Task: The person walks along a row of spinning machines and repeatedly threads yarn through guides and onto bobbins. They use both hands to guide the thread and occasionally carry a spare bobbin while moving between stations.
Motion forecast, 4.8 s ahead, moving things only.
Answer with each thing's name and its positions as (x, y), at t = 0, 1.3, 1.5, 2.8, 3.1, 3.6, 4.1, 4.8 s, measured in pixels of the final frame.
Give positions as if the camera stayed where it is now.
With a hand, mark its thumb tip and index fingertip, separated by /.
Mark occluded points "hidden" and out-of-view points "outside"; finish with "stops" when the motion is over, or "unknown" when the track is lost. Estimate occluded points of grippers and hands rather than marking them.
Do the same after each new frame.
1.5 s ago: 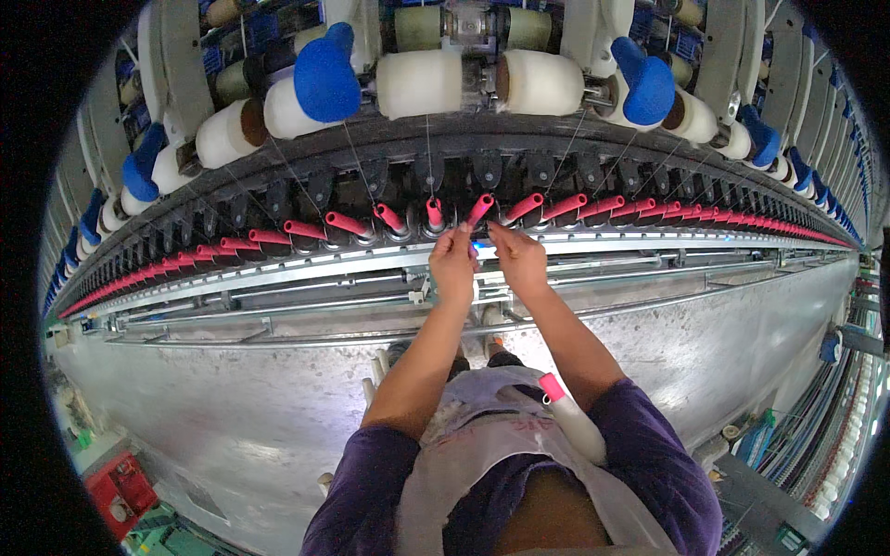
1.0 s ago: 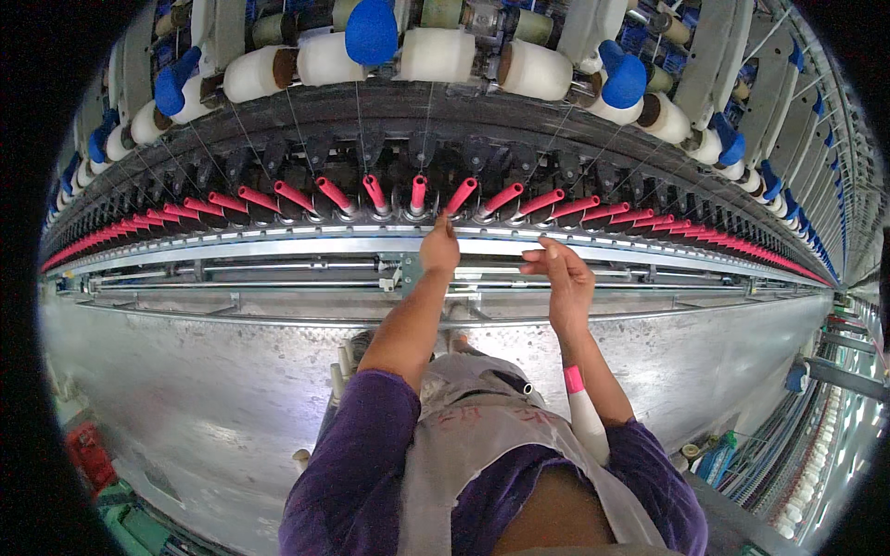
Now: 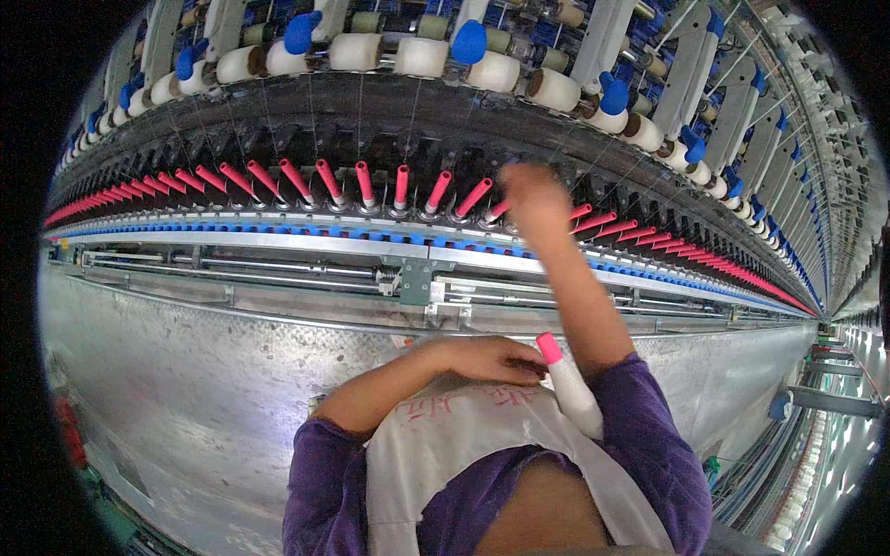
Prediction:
small white yarn bobbin with pink tip: (570, 386) (600, 393) (153, 314) (153, 314) (153, 314) (153, 314) hidden hidden
left hand: (532, 384)/(546, 375) (591, 425)/(593, 404) (539, 390)/(545, 362) (139, 454)/(142, 443) (108, 448)/(110, 441) (93, 443)/(94, 442) unknown
right hand: (513, 192)/(513, 191) (473, 230)/(478, 232) (442, 295)/(445, 303) (175, 459)/(180, 453) (131, 443)/(133, 444) (87, 407)/(89, 406) (69, 346)/(71, 343) unknown

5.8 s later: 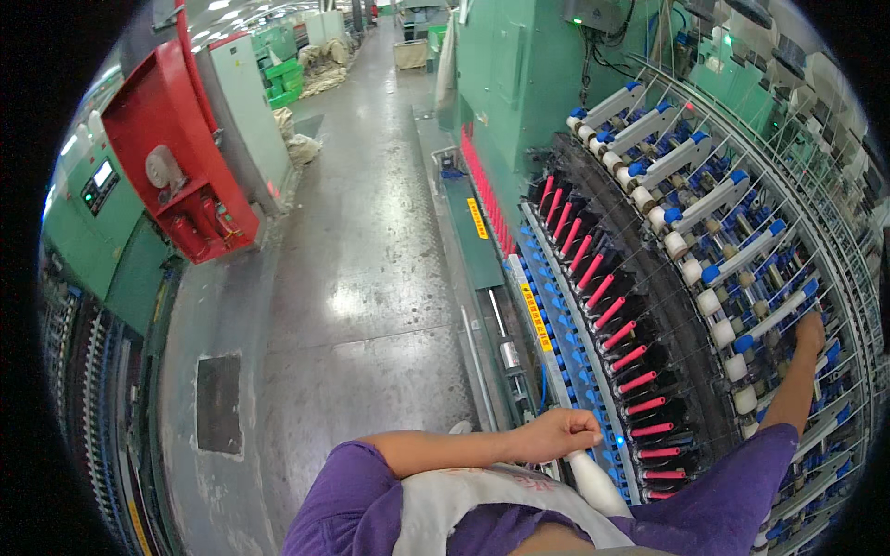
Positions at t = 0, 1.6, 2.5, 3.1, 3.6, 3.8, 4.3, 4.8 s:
left hand: (599, 440)/(594, 444) (765, 356)/(769, 350) (749, 353)/(755, 359) (644, 471)/(638, 488) (591, 395)/(584, 397) (628, 410)/(622, 411) (611, 428)/(605, 428) (664, 425)/(661, 428)
right hand: (806, 326)/(811, 320) (647, 428)/(649, 417) (576, 435)/(571, 434) (604, 440)/(620, 437) (612, 440)/(620, 434) (610, 439)/(626, 430) (621, 442)/(621, 443) (644, 456)/(643, 450)

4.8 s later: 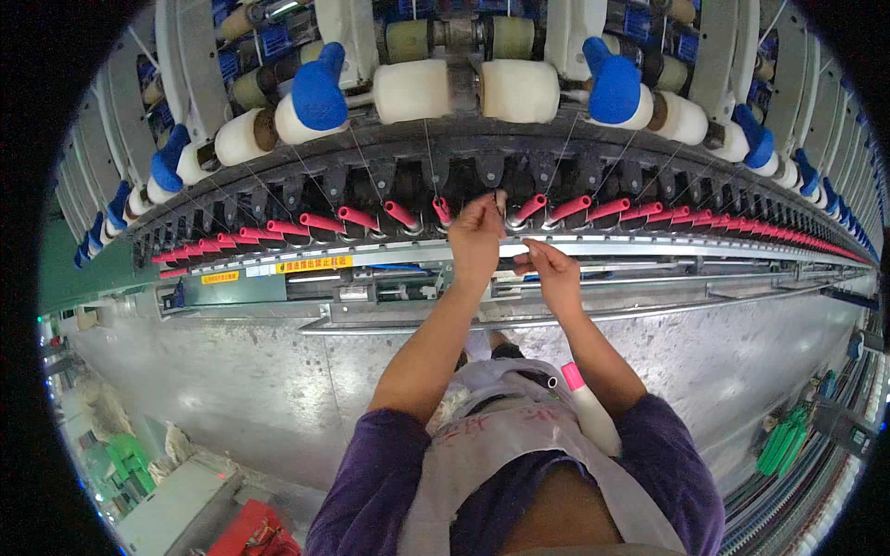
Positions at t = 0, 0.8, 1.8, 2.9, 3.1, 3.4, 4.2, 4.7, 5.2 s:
small white yarn bobbin with pink tip: (592, 411) (592, 411) (583, 508) (379, 516) outside outside outside outside outside
left hand: (498, 206)/(501, 206) (495, 284)/(481, 265) (574, 531)/(616, 504) (386, 528)/(394, 509) (398, 553)/(395, 544) outside outside outside outside
right hand: (534, 249)/(524, 241) (526, 217)/(514, 207) outside (390, 518)/(375, 502) outside outside outside outside outside

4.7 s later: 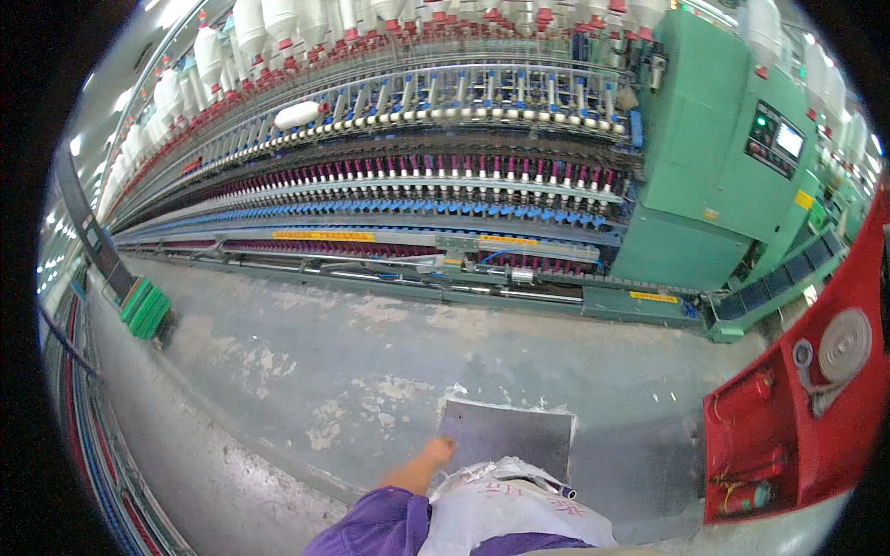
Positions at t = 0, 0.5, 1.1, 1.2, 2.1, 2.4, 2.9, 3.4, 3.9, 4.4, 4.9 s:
small white yarn bobbin with pink tip: (555, 465) (574, 305) hidden hidden hidden hidden hidden hidden hidden hidden hidden
left hand: (456, 446)/(451, 443) (436, 396)/(434, 397) (404, 323)/(406, 324) (401, 321)/(403, 322) (364, 258)/(364, 262) (373, 254)/(373, 258) (377, 256)/(377, 261) (380, 266)/(379, 272) (344, 283)/(343, 288) (283, 299)/(284, 303) (236, 282)/(239, 287)
right hand: (599, 542)/(605, 549) (584, 315)/(592, 312) (477, 276)/(488, 276) (463, 276)/(473, 277) (421, 228)/(427, 232) (416, 225)/(427, 231) (420, 225)/(430, 230) (423, 227)/(430, 232) (383, 218)/(386, 218) (300, 223)/(303, 224) (250, 217)/(251, 218)

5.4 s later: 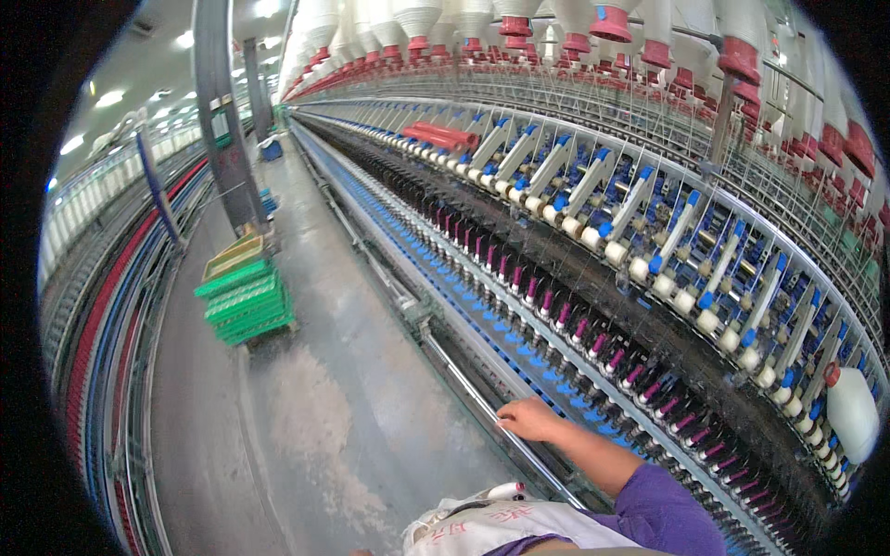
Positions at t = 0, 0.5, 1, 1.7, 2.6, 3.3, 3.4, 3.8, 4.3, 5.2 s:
nearly empty roving bobbin on pink tube: hidden (512, 23) (541, 42) (468, 147) (473, 133) stops
full white roving bobbin on pink tube: hidden hidden hidden hidden outside (569, 138) (578, 177) (570, 11) outside outside
left hand: (369, 533)/(364, 535) (470, 162)/(474, 149) (539, 20)/(526, 7) (450, 131)/(469, 131) (467, 111)/(465, 103) (484, 148)/(498, 128) (477, 158)/(497, 129) (457, 129)/(467, 110) (483, 17)/(484, 8) (533, 7)/(534, 6)
right hand: (501, 425)/(501, 416) (549, 176)/(553, 180) (568, 68)/(573, 70) (438, 165)/(448, 170) outside (533, 185)/(564, 177) (495, 206)/(529, 203) (505, 60)/(522, 56) (517, 39)/(544, 24) (505, 34)/(528, 27)

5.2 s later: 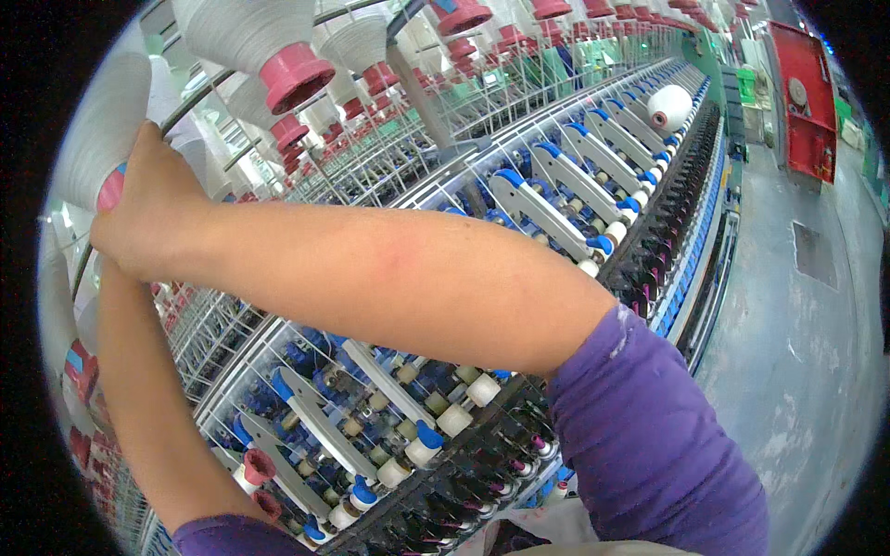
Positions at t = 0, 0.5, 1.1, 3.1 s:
full white roving bobbin on pink tube: (100, 125) (130, 192) hidden hidden
left hand: (108, 177)/(107, 182) (293, 272)/(296, 283) (107, 170)/(171, 145) (392, 348)/(390, 348)
right hand: (108, 217)/(143, 159) (333, 299)/(349, 265) (345, 275)/(350, 277) (439, 359)/(442, 353)

